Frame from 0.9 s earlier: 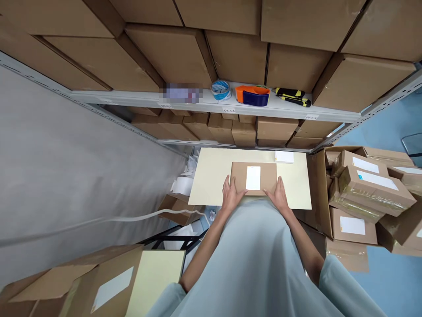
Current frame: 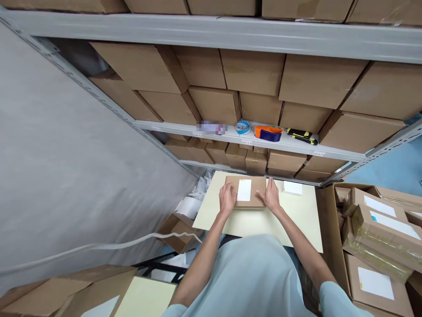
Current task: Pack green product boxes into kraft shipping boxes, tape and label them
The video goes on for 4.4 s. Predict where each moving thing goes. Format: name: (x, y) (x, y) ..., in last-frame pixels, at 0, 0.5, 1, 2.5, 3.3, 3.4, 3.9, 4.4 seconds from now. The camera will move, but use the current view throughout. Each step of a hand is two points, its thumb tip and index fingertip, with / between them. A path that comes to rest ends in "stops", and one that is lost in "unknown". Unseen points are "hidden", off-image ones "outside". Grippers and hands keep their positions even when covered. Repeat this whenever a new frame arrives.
orange and blue tape dispenser: (268, 133) (264, 132) (264, 153) (275, 218) (288, 210) stops
left hand: (234, 192)/(233, 182) (249, 155)/(247, 141) (240, 170)/(238, 162) (240, 218)/(243, 220) (246, 212)/(245, 213) (245, 211)/(245, 211) (243, 209)/(242, 208) (258, 210)/(257, 206)
right hand: (256, 188)/(269, 177) (258, 135)/(270, 129) (262, 158)/(267, 156) (279, 220)/(280, 222) (287, 217)/(290, 210) (286, 215)/(290, 208) stops

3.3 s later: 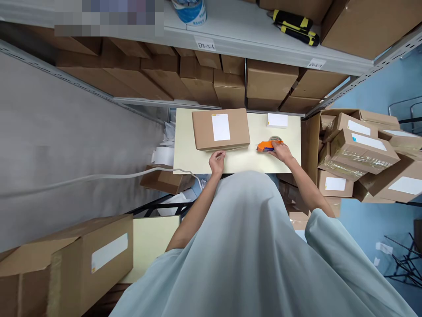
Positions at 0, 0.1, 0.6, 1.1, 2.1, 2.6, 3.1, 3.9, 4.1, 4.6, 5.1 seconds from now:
kraft shipping box with white label: (221, 129) (221, 129) (221, 129) (220, 125) (217, 125) (222, 123) (225, 131) (213, 137) stops
orange and blue tape dispenser: (269, 145) (268, 144) (266, 143) (267, 144) (251, 150) (250, 155) (278, 143) (234, 152) (229, 157) (268, 149) (255, 140)
left hand: (224, 152)/(224, 153) (224, 151)/(223, 152) (221, 150)/(220, 149) (238, 149)/(237, 145) (209, 117)/(190, 120) (247, 124)/(245, 125) (249, 143)/(248, 143) (218, 127)/(199, 122) (226, 128)/(209, 118) (227, 130)/(212, 119) (227, 130)/(215, 118)
right hand: (268, 152)/(272, 145) (268, 150)/(271, 144) (265, 149)/(269, 142) (266, 148)/(270, 143) (250, 154)/(252, 150) (251, 160)/(252, 155) (275, 147)/(279, 140) (239, 155)/(236, 151) (234, 161)/(233, 156) (265, 154)/(268, 148) (255, 145)/(257, 138)

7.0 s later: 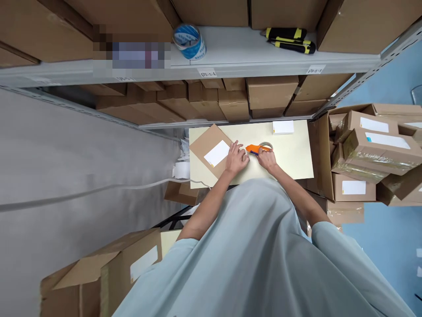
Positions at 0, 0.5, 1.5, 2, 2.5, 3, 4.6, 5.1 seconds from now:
kraft shipping box with white label: (215, 151) (216, 154) (218, 154) (218, 154) (219, 154) (217, 153) (240, 149) (230, 151)
orange and blue tape dispenser: (258, 149) (262, 142) (232, 40) (237, 38) stops
left hand: (246, 156)/(246, 156) (248, 159)/(249, 159) (252, 108)/(247, 80) (217, 176)/(201, 175) (225, 172)/(214, 166) (221, 165)/(212, 164) (217, 150)/(221, 146) (213, 153)/(203, 149)
right hand: (256, 155)/(261, 151) (259, 145)/(263, 144) (233, 46)/(243, 43) (255, 155)/(257, 154) (236, 159)/(238, 153) (233, 161)/(236, 155) (258, 134)/(250, 137) (260, 141)/(259, 138)

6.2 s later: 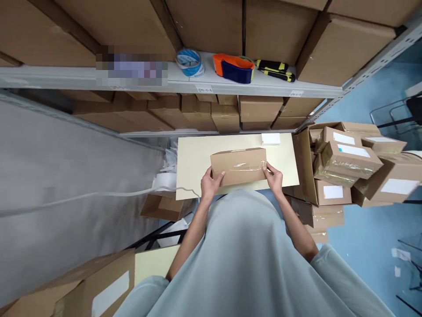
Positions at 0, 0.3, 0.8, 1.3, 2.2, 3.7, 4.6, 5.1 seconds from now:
kraft shipping box with white label: (239, 166) (255, 171) (291, 219) (305, 242) (304, 229) stops
left hand: (223, 172)/(217, 165) (236, 179)/(234, 168) (292, 224)/(292, 213) (349, 267)/(340, 260) (335, 255)/(331, 249) outside outside outside
right hand: (264, 166)/(265, 162) (290, 181)/(289, 175) (354, 263)/(348, 253) (388, 290)/(378, 278) (357, 249)/(357, 242) outside outside outside

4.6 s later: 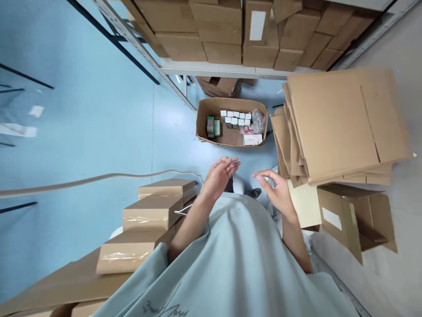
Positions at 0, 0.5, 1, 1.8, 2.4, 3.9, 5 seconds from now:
green product box with white top: (228, 121) (228, 121) (228, 121) (228, 121) (228, 121) (217, 121) (239, 161)
left hand: (230, 159)/(227, 162) (165, 107)/(165, 113) (176, 84)/(174, 90) (204, 103)/(205, 104) (216, 121)/(217, 118) (213, 120)/(213, 114) (242, 153)/(258, 146)
right hand: (258, 176)/(254, 178) (186, 113)/(190, 122) (187, 79)/(194, 90) (210, 107)/(211, 110) (223, 120)/(223, 119) (230, 127)/(231, 130) (226, 173)/(227, 173)

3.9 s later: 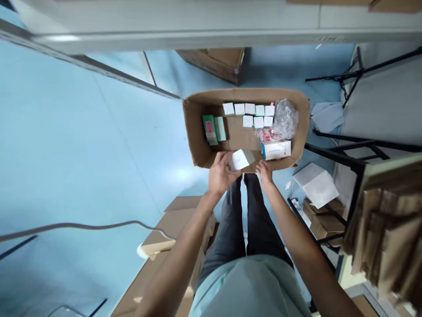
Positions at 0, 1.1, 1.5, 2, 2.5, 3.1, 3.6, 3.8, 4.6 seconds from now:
green product box with white top: (241, 159) outside outside outside outside outside outside outside outside
right hand: (260, 159)/(261, 160) outside outside outside outside outside outside outside outside

